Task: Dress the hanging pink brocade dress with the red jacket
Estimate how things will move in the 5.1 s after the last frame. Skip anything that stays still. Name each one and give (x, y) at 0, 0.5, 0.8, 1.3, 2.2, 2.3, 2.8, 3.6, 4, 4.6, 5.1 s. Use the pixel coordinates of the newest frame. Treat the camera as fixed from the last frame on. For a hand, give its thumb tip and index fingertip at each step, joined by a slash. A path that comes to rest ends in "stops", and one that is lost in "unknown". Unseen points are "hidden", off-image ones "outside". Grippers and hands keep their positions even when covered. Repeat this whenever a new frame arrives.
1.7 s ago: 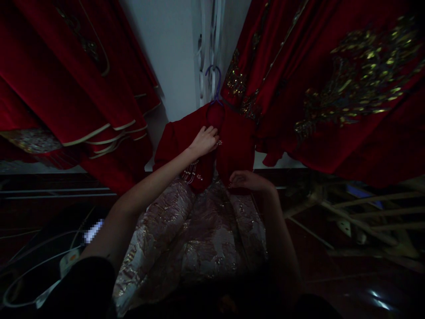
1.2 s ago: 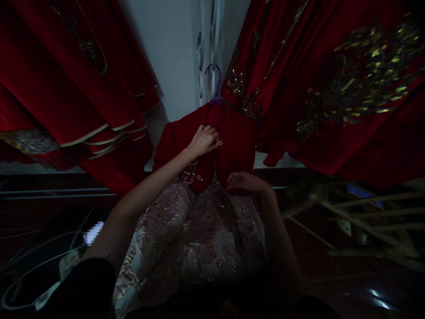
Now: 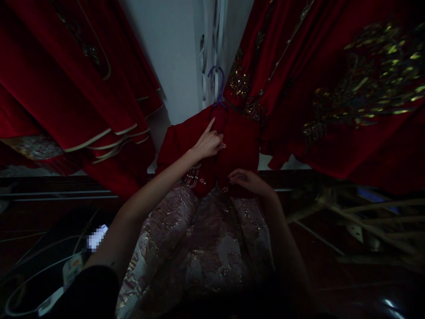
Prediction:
red jacket: (215, 152) (217, 153) (219, 152) (220, 151) (219, 142) (219, 135) (214, 126) (209, 128) (210, 131) (205, 135) (206, 155)
left hand: (221, 145)/(223, 145) (220, 146)/(222, 143) (222, 147)/(223, 145) (221, 147)/(223, 146) (198, 158)/(198, 158) (194, 158)/(192, 159) (183, 152)/(186, 154) (176, 140)/(183, 134) (167, 138)/(170, 135) (167, 137)/(171, 134) (167, 140)/(173, 140)
right hand: (233, 179)/(230, 178) (232, 180)/(229, 178) (233, 179)/(230, 177) (235, 177)/(232, 176) (208, 138)/(220, 129) (212, 138)/(227, 129) (241, 132)/(239, 133) (247, 122)/(248, 121) (254, 122)/(254, 125) (251, 117)/(253, 125) (265, 145)/(257, 152)

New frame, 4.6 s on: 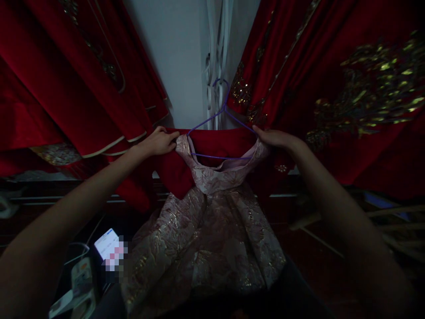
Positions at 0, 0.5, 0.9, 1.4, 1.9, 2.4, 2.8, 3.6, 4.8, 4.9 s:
red jacket: (214, 144) (213, 162) (182, 177) stops
pink brocade dress: (211, 229) (211, 229) (212, 228) (214, 228) (212, 234) (219, 231) (216, 235) (219, 235) (212, 230) (212, 231)
left hand: (175, 144)/(178, 141) (174, 147)/(179, 147) (189, 136)/(191, 136) (184, 138)/(185, 135) (185, 165)/(184, 167) (231, 167)/(228, 166) (225, 175)/(223, 174) (226, 176)/(225, 176) (168, 147)/(169, 148) (167, 147)/(169, 149)
right hand: (253, 126)/(255, 132) (267, 151)/(260, 158) (261, 137)/(257, 136) (268, 136)/(265, 136) (279, 160)/(277, 159) (282, 157)/(281, 156) (281, 157)/(280, 156) (266, 135)/(263, 137) (251, 131)/(251, 134) (251, 131)/(251, 134)

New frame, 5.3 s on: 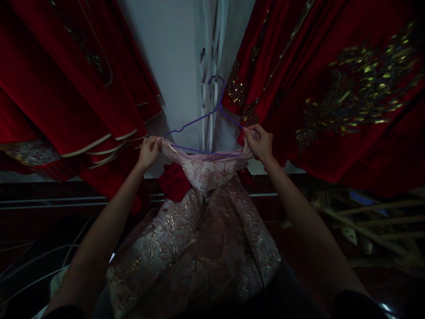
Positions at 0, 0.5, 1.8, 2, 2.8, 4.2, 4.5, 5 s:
red jacket: (175, 182) (175, 182) (175, 171) (175, 163) (189, 155) (216, 142) (217, 145) (219, 145)
pink brocade dress: (205, 230) (209, 224) (210, 225) (210, 224) (216, 240) stops
left hand: (161, 140)/(164, 143) (174, 128)/(175, 133) (175, 136)/(174, 145) (178, 122)/(174, 128) (201, 109)/(201, 116) (204, 112)/(203, 114) (201, 116)/(199, 114) (203, 117)/(201, 114)
right hand: (246, 129)/(246, 133) (246, 129)/(243, 133) (250, 124)/(247, 128) (248, 126)/(246, 128) (213, 130)/(215, 134) (261, 131)/(272, 131) (250, 160)/(258, 150) (268, 175)/(257, 174)

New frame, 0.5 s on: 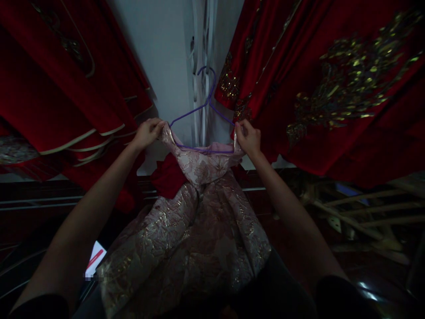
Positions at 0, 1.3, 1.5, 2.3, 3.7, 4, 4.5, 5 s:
red jacket: (168, 177) (166, 169) (166, 160) (179, 152) (207, 138) (208, 141) (209, 141) (209, 133)
pink brocade dress: (198, 222) (199, 223) (200, 221) (205, 238) stops
left hand: (165, 124)/(166, 129) (166, 133)/(165, 142) (168, 118)/(165, 124) (192, 104)/(193, 112) (195, 108)/(194, 110) (192, 111)/(190, 110) (195, 112)/(192, 110) (181, 107)/(183, 110)
right hand: (238, 126)/(236, 129) (242, 120)/(239, 124) (240, 122)/(238, 125) (205, 126)/(207, 130) (252, 127)/(263, 127) (242, 157)/(250, 147) (258, 171)/(248, 170) (248, 116)/(241, 122)

